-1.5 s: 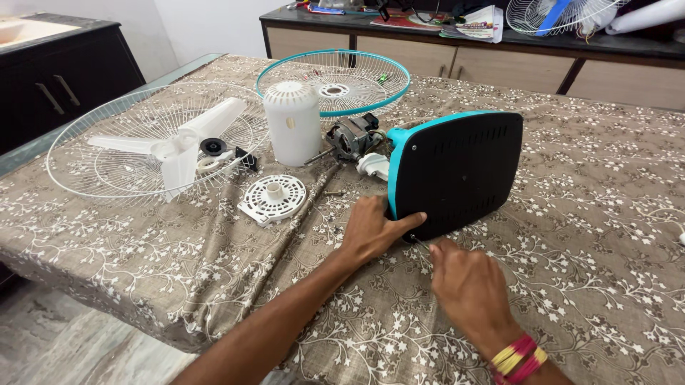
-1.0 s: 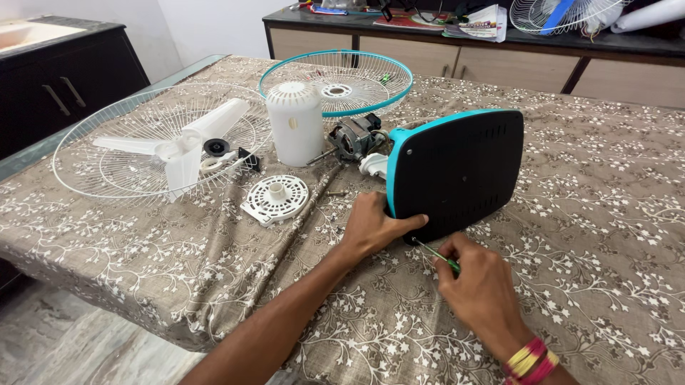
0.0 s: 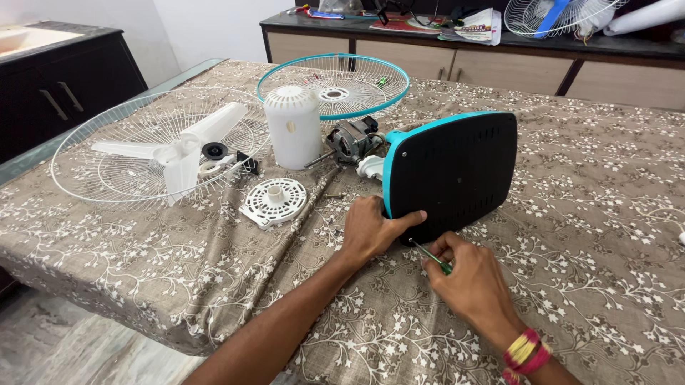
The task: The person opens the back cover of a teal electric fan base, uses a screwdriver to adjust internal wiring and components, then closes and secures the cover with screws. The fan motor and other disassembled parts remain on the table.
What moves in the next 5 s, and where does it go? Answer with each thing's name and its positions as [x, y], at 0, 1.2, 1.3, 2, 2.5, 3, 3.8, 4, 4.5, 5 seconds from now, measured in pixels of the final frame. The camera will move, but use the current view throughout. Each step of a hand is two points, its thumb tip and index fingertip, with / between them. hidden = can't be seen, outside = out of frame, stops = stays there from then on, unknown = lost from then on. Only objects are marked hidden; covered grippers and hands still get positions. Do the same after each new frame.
left hand: [421, 216]/[401, 216] [420, 199]/[404, 204] stops
right hand: [434, 263]/[438, 259] [426, 250]/[421, 256] [427, 249]/[418, 259] [425, 256]/[432, 246] [437, 263]/[431, 246] [427, 245]/[419, 255] [432, 259]/[426, 242] [436, 261]/[433, 244] [428, 254]/[417, 252] [427, 248]/[416, 256]

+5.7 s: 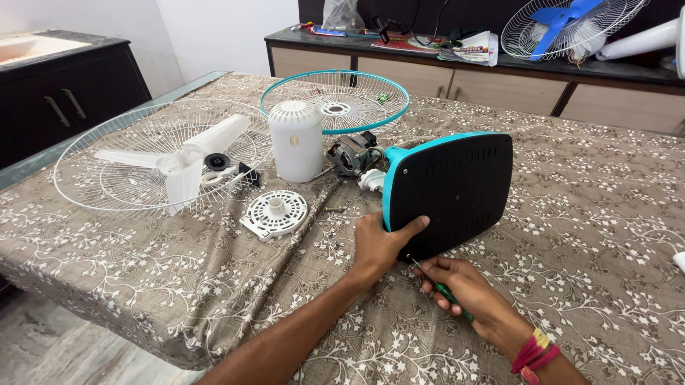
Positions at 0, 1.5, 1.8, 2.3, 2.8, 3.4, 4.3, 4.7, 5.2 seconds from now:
green-handled screwdriver: [441, 288] [441, 288] [445, 276] [439, 282] [435, 284] [436, 284] [461, 291] stops
left hand: [424, 220]/[407, 227] [423, 221]/[407, 229] [422, 221]/[406, 228] [422, 222]/[406, 229] [421, 218]/[405, 221] [420, 218]/[403, 222] [335, 237]/[338, 235] [339, 236]/[338, 237] [333, 238]/[333, 240]
right hand: [427, 264]/[418, 279] [428, 267]/[421, 278] [435, 274]/[429, 267] [431, 275]/[429, 264] [434, 275]/[426, 273] [423, 263]/[407, 272] [436, 283]/[443, 280] [454, 270]/[461, 270] [466, 270]/[465, 267]

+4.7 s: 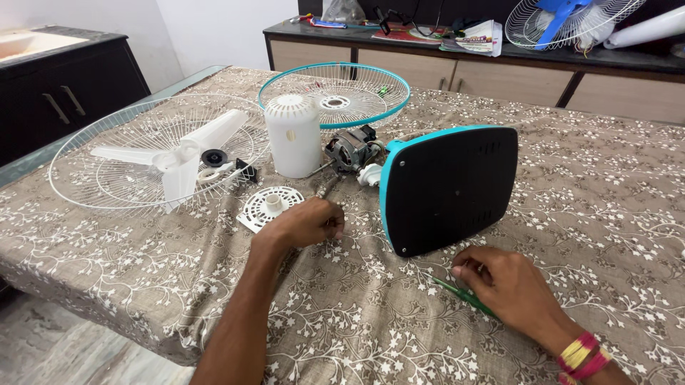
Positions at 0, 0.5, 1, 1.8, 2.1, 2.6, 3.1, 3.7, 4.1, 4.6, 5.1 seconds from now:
teal fan base with black cover: [449, 189] [449, 189] [449, 189] [449, 189] [449, 189] [440, 182] [440, 197] stops
small silver screw: hidden hidden hidden [388, 194] [449, 194] [520, 138] [516, 132] stops
left hand: [336, 234]/[335, 235] [330, 236]/[331, 238] [330, 235]/[329, 236] [384, 193]/[378, 201] [449, 195]/[441, 198] [495, 125]/[479, 119] [500, 130]/[488, 129] [503, 133]/[488, 136] [504, 133]/[488, 134] [499, 130]/[483, 138] [506, 132]/[487, 134]
right hand: [453, 269]/[460, 269] [466, 269]/[465, 266] [463, 270]/[464, 270] [428, 256]/[436, 207] [447, 211]/[457, 189] [547, 130]/[539, 122] [523, 136]/[519, 130] [518, 138]/[516, 133] [518, 133]/[523, 133] [528, 133]/[524, 152] [514, 134]/[524, 140]

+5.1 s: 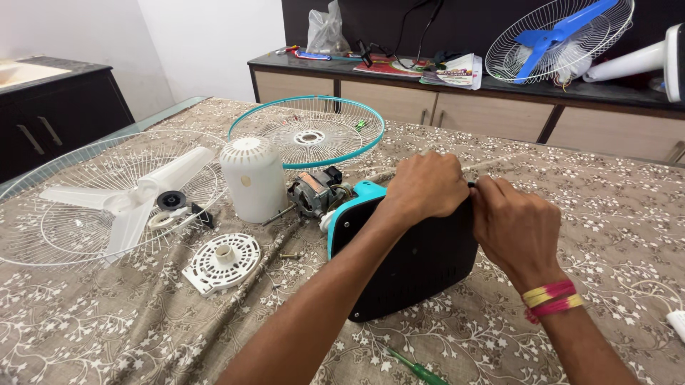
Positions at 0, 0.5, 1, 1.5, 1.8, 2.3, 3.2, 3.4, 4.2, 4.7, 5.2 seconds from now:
green-handled screwdriver: [416, 369] [416, 369] [416, 369] [416, 369] [416, 369] [416, 369] [416, 369] [416, 369] [541, 208] [530, 214] [529, 214]
left hand: [465, 185]/[447, 185] [459, 184]/[447, 187] [460, 184]/[446, 186] [455, 185]/[445, 187] [455, 183]/[445, 188] [467, 187]/[439, 192] [463, 199]/[443, 187] [470, 195]/[445, 186] [467, 189]/[442, 186] [474, 196]/[444, 184] [474, 200]/[443, 193]
right hand: [473, 190]/[485, 196] [471, 191]/[483, 195] [471, 188]/[482, 205] [471, 189]/[481, 192] [478, 186]/[471, 213] outside/[452, 364] [523, 317]/[507, 300] [546, 341]/[532, 320] [529, 217]/[527, 200] [514, 217]/[517, 200] [510, 207]/[523, 216]

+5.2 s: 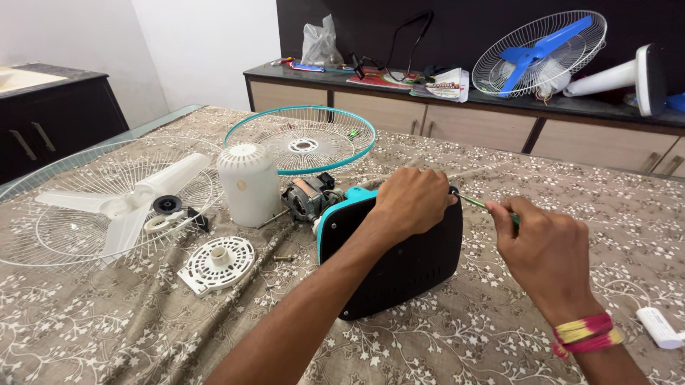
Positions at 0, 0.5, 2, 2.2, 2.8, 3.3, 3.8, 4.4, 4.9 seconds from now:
green-handled screwdriver: [501, 212] [497, 209] [494, 208] [491, 207] [494, 219] [483, 209] [486, 210] [483, 217] [454, 306]
left hand: [456, 202]/[429, 196] [455, 204]/[427, 200] [441, 215]/[429, 199] [442, 213]/[432, 196] [447, 213]/[434, 198] [444, 212]/[427, 204] [450, 214]/[434, 203] [454, 216]/[432, 203] [400, 172]/[400, 165]
right hand: [488, 208]/[501, 217] [487, 213]/[499, 212] [487, 212]/[496, 209] [490, 205]/[489, 198] [488, 201]/[478, 221] [474, 215]/[492, 214] [486, 207]/[497, 224] [477, 199]/[472, 224] [442, 307]/[446, 317]

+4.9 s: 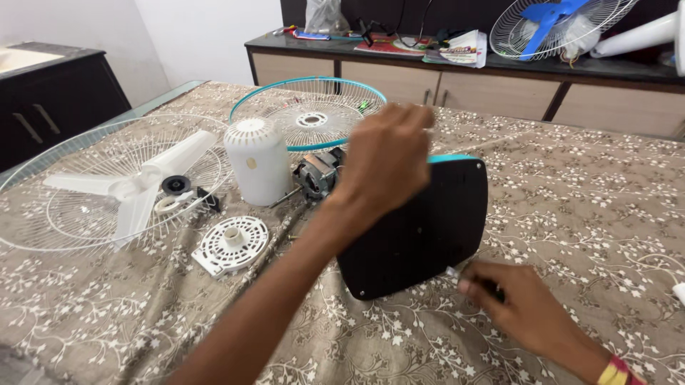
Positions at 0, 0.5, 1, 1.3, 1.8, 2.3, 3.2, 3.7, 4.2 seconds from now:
green-handled screwdriver: [485, 284] [469, 352] [481, 363] stops
small silver screw: hidden hidden hidden [391, 242] [450, 274] [497, 257] [475, 252] [476, 250] [480, 246]
left hand: [422, 141]/[421, 133] [282, 257]/[284, 256] [280, 239]/[285, 235] [378, 242]/[381, 237] [448, 272]/[448, 264] [406, 251]/[399, 241] [384, 251]/[372, 222] [368, 266]/[373, 219] [364, 261]/[371, 222]
right hand: [465, 283]/[468, 294] [444, 356]/[441, 334] [446, 337]/[441, 313] [446, 297]/[451, 261] [459, 283]/[457, 269] [509, 256]/[502, 246] [488, 254]/[482, 248] [479, 254]/[483, 242] [479, 252]/[487, 240]

